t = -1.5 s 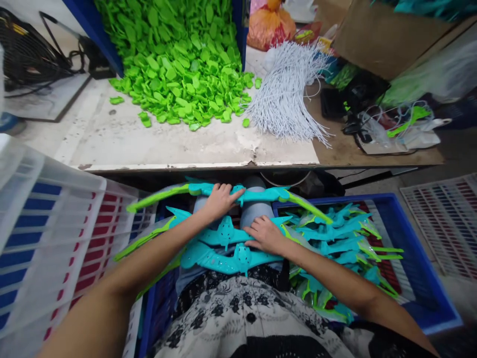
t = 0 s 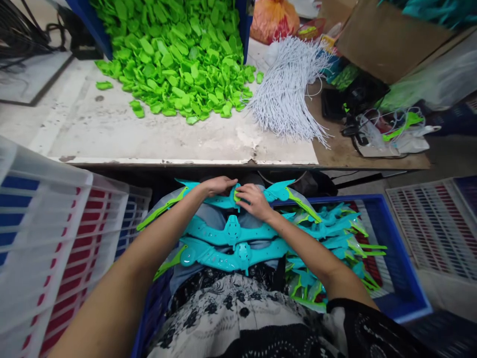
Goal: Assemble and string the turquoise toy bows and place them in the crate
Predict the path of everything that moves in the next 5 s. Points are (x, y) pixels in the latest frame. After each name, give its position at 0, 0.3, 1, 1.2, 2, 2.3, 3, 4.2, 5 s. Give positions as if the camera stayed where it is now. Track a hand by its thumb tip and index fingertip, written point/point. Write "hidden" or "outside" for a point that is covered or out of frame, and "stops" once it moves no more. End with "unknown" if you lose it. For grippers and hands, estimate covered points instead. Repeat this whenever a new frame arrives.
turquoise toy bow with green tips: (236, 197) (236, 198) (232, 197) (225, 192) (235, 197) (229, 195) (228, 193) (231, 194) (222, 195)
small green plastic cap: (236, 197) (236, 199) (233, 196) (227, 192) (229, 192) (230, 192) (229, 191) (231, 190) hidden
white elastic string: hidden hidden hidden hidden (328, 143) (325, 171) (319, 172) (244, 231) hidden
left hand: (243, 180)/(235, 190) (243, 190)/(235, 194) (238, 190)/(236, 187) (231, 186)/(227, 181) (249, 194)/(247, 186) (287, 206)/(287, 204) (304, 210)/(309, 212) (198, 218)/(194, 209) unknown
right hand: (236, 203)/(235, 199) (236, 202)/(234, 197) (242, 192)/(243, 186) (309, 148)/(304, 149) (336, 147)/(335, 149) (325, 201)/(323, 201) (317, 208)/(312, 207) (259, 200)/(252, 189) (231, 200)/(217, 190)

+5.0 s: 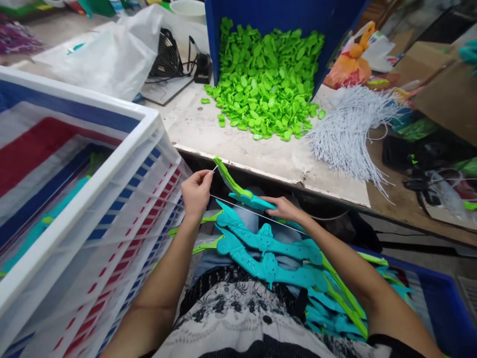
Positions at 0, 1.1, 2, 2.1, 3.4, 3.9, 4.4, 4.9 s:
turquoise toy bow with green tips: (261, 204) (260, 204) (264, 209) (264, 208) (282, 213) (284, 215) (286, 215) (287, 217)
white elastic string: hidden (250, 206) (247, 214) (246, 213) hidden hidden (295, 214) (294, 215)
right hand: (269, 211)/(258, 198) (268, 211)/(258, 198) (211, 170)/(210, 170) (211, 170)/(210, 170) (207, 171)/(208, 174) (207, 164)/(200, 159) (209, 166)/(204, 168) (209, 166)/(204, 167)

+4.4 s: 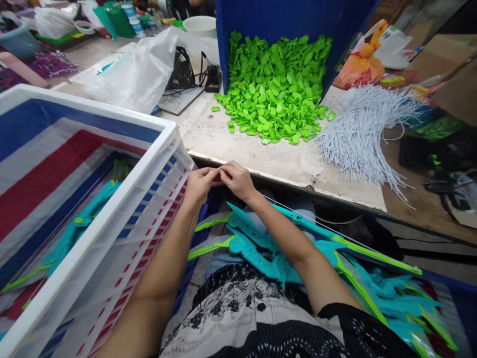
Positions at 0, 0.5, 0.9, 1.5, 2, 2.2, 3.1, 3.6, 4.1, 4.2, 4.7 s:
right hand: (221, 171)/(216, 173) (222, 171)/(217, 172) (226, 171)/(224, 173) (227, 172)/(223, 172) (226, 170)/(226, 172) (226, 169)/(226, 172) (228, 173)/(225, 177) (224, 171)/(219, 169) (227, 172)/(224, 175) (227, 172)/(224, 174) (225, 172)/(220, 172)

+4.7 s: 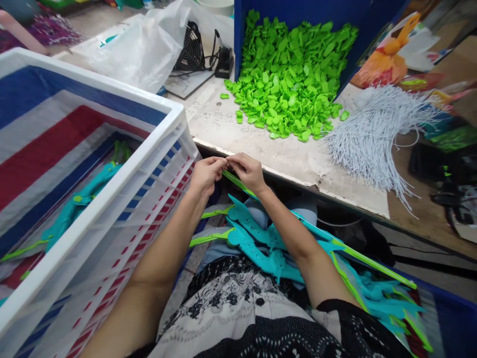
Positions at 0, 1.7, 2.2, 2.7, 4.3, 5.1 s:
turquoise toy bow with green tips: (296, 218) (315, 197) (200, 217) (126, 231) hidden hidden
turquoise toy bow with green tips: (273, 236) (273, 236) (273, 236) (273, 236) (270, 224) (280, 209)
turquoise toy bow with green tips: (276, 263) (276, 263) (276, 263) (276, 263) (276, 263) (261, 238)
left hand: (229, 161)/(227, 163) (301, 190)/(319, 173) unknown
right hand: (231, 163)/(226, 162) (316, 205)/(315, 185) (213, 177)/(204, 161) (144, 186)/(119, 164) (278, 234)/(273, 210) (293, 125)/(306, 116)

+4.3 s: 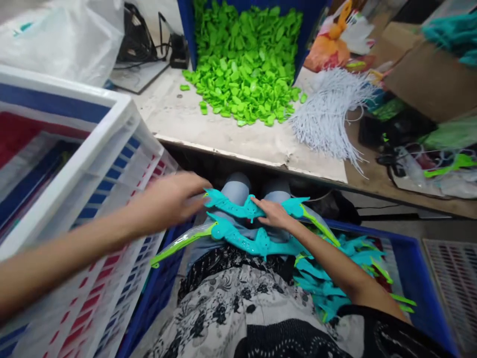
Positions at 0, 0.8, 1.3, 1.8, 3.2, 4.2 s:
turquoise toy bow with green tips: (250, 209) (257, 192) (257, 192) (257, 192) (267, 191) (267, 188)
turquoise toy bow with green tips: (262, 243) (244, 225) (249, 228) stops
small green plastic cap: hidden hidden hidden (268, 135) (265, 193) (268, 191)
left hand: (205, 203)/(206, 195) (238, 228)/(228, 221) unknown
right hand: (260, 217)/(252, 195) (258, 111)/(269, 101) (276, 135)/(274, 131) (268, 136)/(266, 131) (266, 198)/(262, 193) (267, 196)/(267, 188)

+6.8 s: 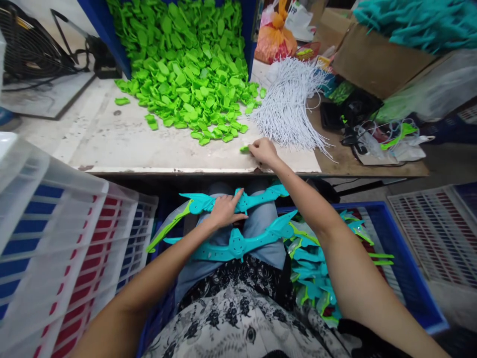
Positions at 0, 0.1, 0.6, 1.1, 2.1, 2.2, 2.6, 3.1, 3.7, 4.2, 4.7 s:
turquoise toy bow with green tips: (237, 245) (237, 245) (237, 245) (237, 245) (237, 245) (237, 245) (237, 245) (237, 242) (242, 235) stops
small green plastic cap: (245, 149) (245, 147) (243, 145) (245, 149) (243, 204) stops
small green plastic cap: hidden hidden hidden hidden hidden hidden hidden (231, 138) (248, 150) (245, 239) (243, 237)
left hand: (246, 214)/(242, 189) (247, 213)/(243, 190) (243, 204)/(244, 189) (240, 200)/(238, 188) (249, 195)/(245, 198) (249, 198)/(246, 197) (249, 198)/(245, 197) (242, 242)/(236, 226) (246, 233)/(244, 222) (245, 217)/(242, 228) (246, 232)/(242, 232)
right hand: (250, 146)/(251, 154) (254, 148)/(255, 154) (242, 147)/(239, 143) (247, 153)/(247, 152) (245, 207)/(241, 201) (244, 206)/(244, 192) (242, 208)/(243, 192) (230, 140)/(229, 139) (249, 152)/(245, 149) (248, 246)/(241, 242) (243, 242)/(243, 225)

